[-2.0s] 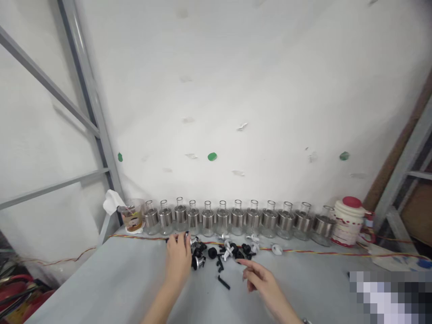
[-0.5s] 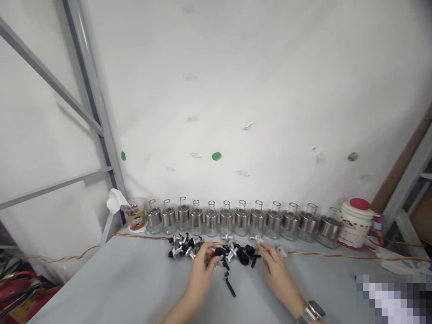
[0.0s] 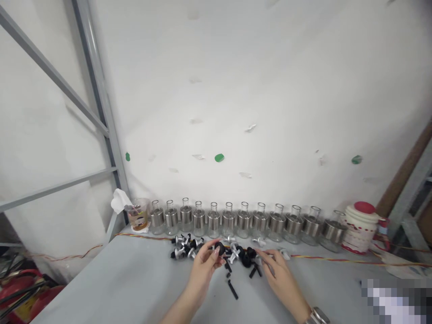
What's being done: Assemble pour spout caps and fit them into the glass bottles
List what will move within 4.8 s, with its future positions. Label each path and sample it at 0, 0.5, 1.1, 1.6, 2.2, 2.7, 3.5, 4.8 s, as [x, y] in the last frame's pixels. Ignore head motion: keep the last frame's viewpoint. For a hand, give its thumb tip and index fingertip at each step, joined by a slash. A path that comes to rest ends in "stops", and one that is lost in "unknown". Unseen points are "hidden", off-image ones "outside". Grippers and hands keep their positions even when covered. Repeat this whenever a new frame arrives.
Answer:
black rubber stopper: [220, 249] [223, 253] [225, 256] [226, 258] [231, 268] [240, 273] [239, 272] hidden
silver pour spout: hidden [260, 262] [266, 257] [266, 255] [258, 258] [248, 273] [247, 273] [240, 272]
left hand: [218, 248]/[219, 240] [220, 249]/[222, 248] [223, 251]/[224, 258] [224, 252]/[225, 259] [239, 280]/[229, 267] [245, 281]/[246, 290] [249, 292]/[246, 260] [243, 288]/[234, 252]
right hand: [263, 262]/[255, 250] [258, 263]/[255, 257] [265, 259]/[264, 242] [264, 258]/[262, 242] [261, 258]/[254, 241] [254, 268]/[249, 266] [253, 278]/[249, 274] [249, 291]/[238, 263]

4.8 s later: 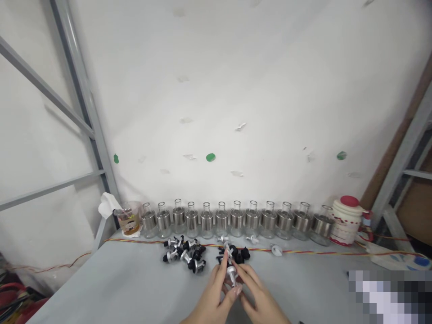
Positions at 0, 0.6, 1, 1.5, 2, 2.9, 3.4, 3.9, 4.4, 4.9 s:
black rubber stopper: hidden [237, 282] [242, 282] [239, 280] [241, 283] [214, 265] [211, 267] [217, 267] [215, 271] [212, 271]
silver pour spout: [232, 273] [233, 289] [236, 281] [232, 279] [236, 283] [209, 265] [206, 267] [213, 265] [215, 266] [218, 267]
left hand: [235, 288]/[226, 252] [232, 300]/[229, 255] [228, 285]/[231, 287] [228, 268]/[229, 292] [232, 275]/[233, 291] [222, 260]/[220, 258] [221, 258]/[222, 273] [228, 269]/[220, 251] [227, 266]/[225, 268] [226, 268]/[220, 254]
right hand: [241, 291]/[230, 263] [237, 282]/[239, 289] [239, 269]/[238, 285] [240, 281]/[240, 287] [239, 272]/[237, 284] [246, 273]/[242, 264] [246, 267]/[245, 264] [249, 258]/[250, 265] [255, 254]/[256, 260] [255, 254]/[254, 261]

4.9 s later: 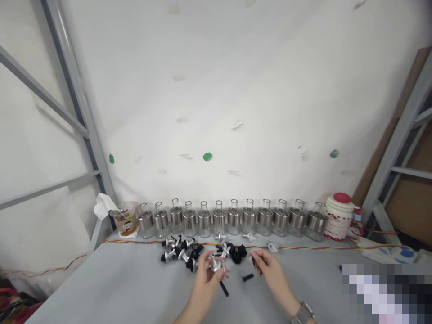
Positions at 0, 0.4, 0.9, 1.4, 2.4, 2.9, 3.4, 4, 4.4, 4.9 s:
black rubber stopper: [210, 269] [223, 290] hidden hidden hidden hidden hidden hidden [194, 262] [200, 269]
silver pour spout: [215, 265] [229, 284] [232, 278] hidden hidden hidden hidden [220, 265] [196, 253] [202, 260]
small black spout cap: [253, 260] [241, 269] [234, 269] [231, 274] [231, 276] [231, 278] [230, 278] [224, 264] [199, 241] [204, 246]
left hand: [223, 266]/[217, 252] [241, 293]/[238, 286] [231, 275]/[237, 282] [230, 278]/[236, 274] [226, 273]/[234, 263] [226, 272]/[233, 267] [226, 272]/[234, 286] [219, 261]/[224, 268] [195, 243]/[199, 243] [203, 246]/[207, 250]
right hand: [252, 251]/[251, 258] [243, 261]/[241, 260] [238, 271]/[236, 269] [239, 274]/[238, 277] [239, 276]/[236, 282] [239, 277]/[235, 281] [237, 274]/[238, 285] [244, 269]/[238, 259] [228, 273]/[215, 272] [229, 273]/[224, 273]

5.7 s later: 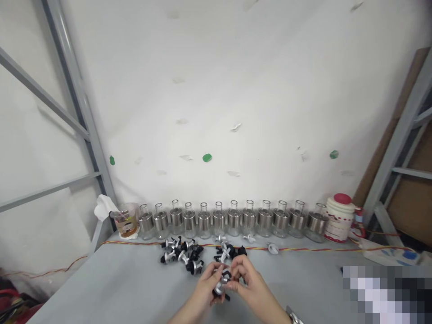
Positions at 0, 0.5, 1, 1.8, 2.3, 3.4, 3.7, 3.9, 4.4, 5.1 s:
black rubber stopper: [216, 293] hidden hidden [172, 274] stops
silver pour spout: [221, 284] [224, 290] [202, 267] [173, 265] stops
black rubber stopper: [242, 252] [242, 252] [242, 252] [242, 252] [242, 253] [221, 277] [217, 278] [217, 279] [218, 272] [208, 266]
silver pour spout: [273, 248] [273, 248] hidden hidden [218, 264] [217, 277] [211, 277] [212, 278] [213, 269] hidden
left hand: [222, 265]/[226, 269] [227, 272]/[231, 277] [215, 258]/[211, 260] [227, 279]/[231, 271] [222, 264]/[221, 257] [230, 272]/[231, 279] [229, 273]/[222, 282] [229, 275]/[221, 284] [228, 271]/[225, 263] [218, 260]/[218, 267]
right hand: [228, 282]/[232, 271] [228, 292]/[231, 274] [265, 237]/[265, 237] [251, 245]/[254, 247] [245, 259]/[236, 246] [229, 281]/[226, 271] [230, 286]/[226, 267] [234, 274]/[231, 261] [241, 259]/[235, 275] [248, 246]/[244, 263]

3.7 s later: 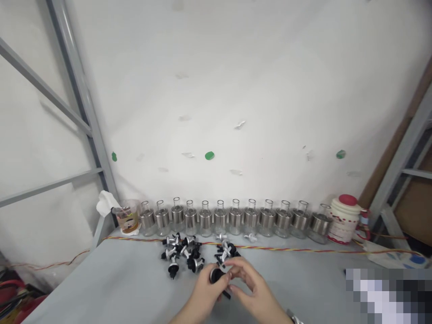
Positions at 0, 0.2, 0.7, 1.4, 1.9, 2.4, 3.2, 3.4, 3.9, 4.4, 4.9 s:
black rubber stopper: [217, 276] [217, 277] [219, 270] [208, 264] [203, 257] [202, 255] [204, 260] [215, 271] [225, 281] hidden hidden
silver pour spout: [212, 275] [213, 276] [214, 267] hidden hidden hidden hidden hidden [227, 272] [231, 276] [216, 258]
left hand: [230, 271]/[223, 280] [230, 274]/[222, 282] [229, 269]/[226, 262] [219, 258]/[219, 265] [207, 248]/[214, 255] [202, 242]/[212, 255] [215, 257]/[215, 264] [224, 262]/[228, 268] [236, 284]/[228, 274] [238, 285]/[234, 279] [223, 265]/[219, 254]
right hand: [231, 285]/[227, 266] [235, 273]/[232, 260] [242, 258]/[236, 273] [249, 245]/[246, 262] [225, 267]/[217, 261] unknown

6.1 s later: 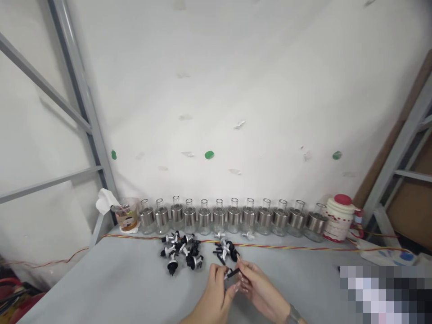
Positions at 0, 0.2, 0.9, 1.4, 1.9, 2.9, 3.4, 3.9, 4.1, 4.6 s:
black rubber stopper: hidden hidden hidden hidden [225, 300] [224, 300] [225, 301] [213, 289] hidden hidden
silver pour spout: hidden hidden hidden hidden [229, 291] [228, 291] [229, 290] [215, 283] hidden hidden
small black spout cap: [233, 273] [231, 275] [230, 276] [230, 277] [234, 277] [233, 279] [233, 277] [221, 272] [211, 273] hidden
left hand: [234, 283]/[233, 270] [230, 280]/[232, 261] [230, 280]/[236, 281] [231, 280]/[236, 286] [229, 271]/[235, 290] [224, 266]/[235, 296] [230, 272]/[234, 291] [222, 256]/[220, 282] [225, 263]/[219, 283] [203, 256]/[206, 242]
right hand: [239, 259]/[241, 272] [237, 262]/[237, 273] [233, 267]/[238, 276] [233, 268]/[237, 266] [234, 269]/[235, 276] [234, 273]/[236, 287] [233, 271]/[235, 287] [242, 266]/[236, 255] [239, 266]/[235, 255] [239, 264]/[232, 249]

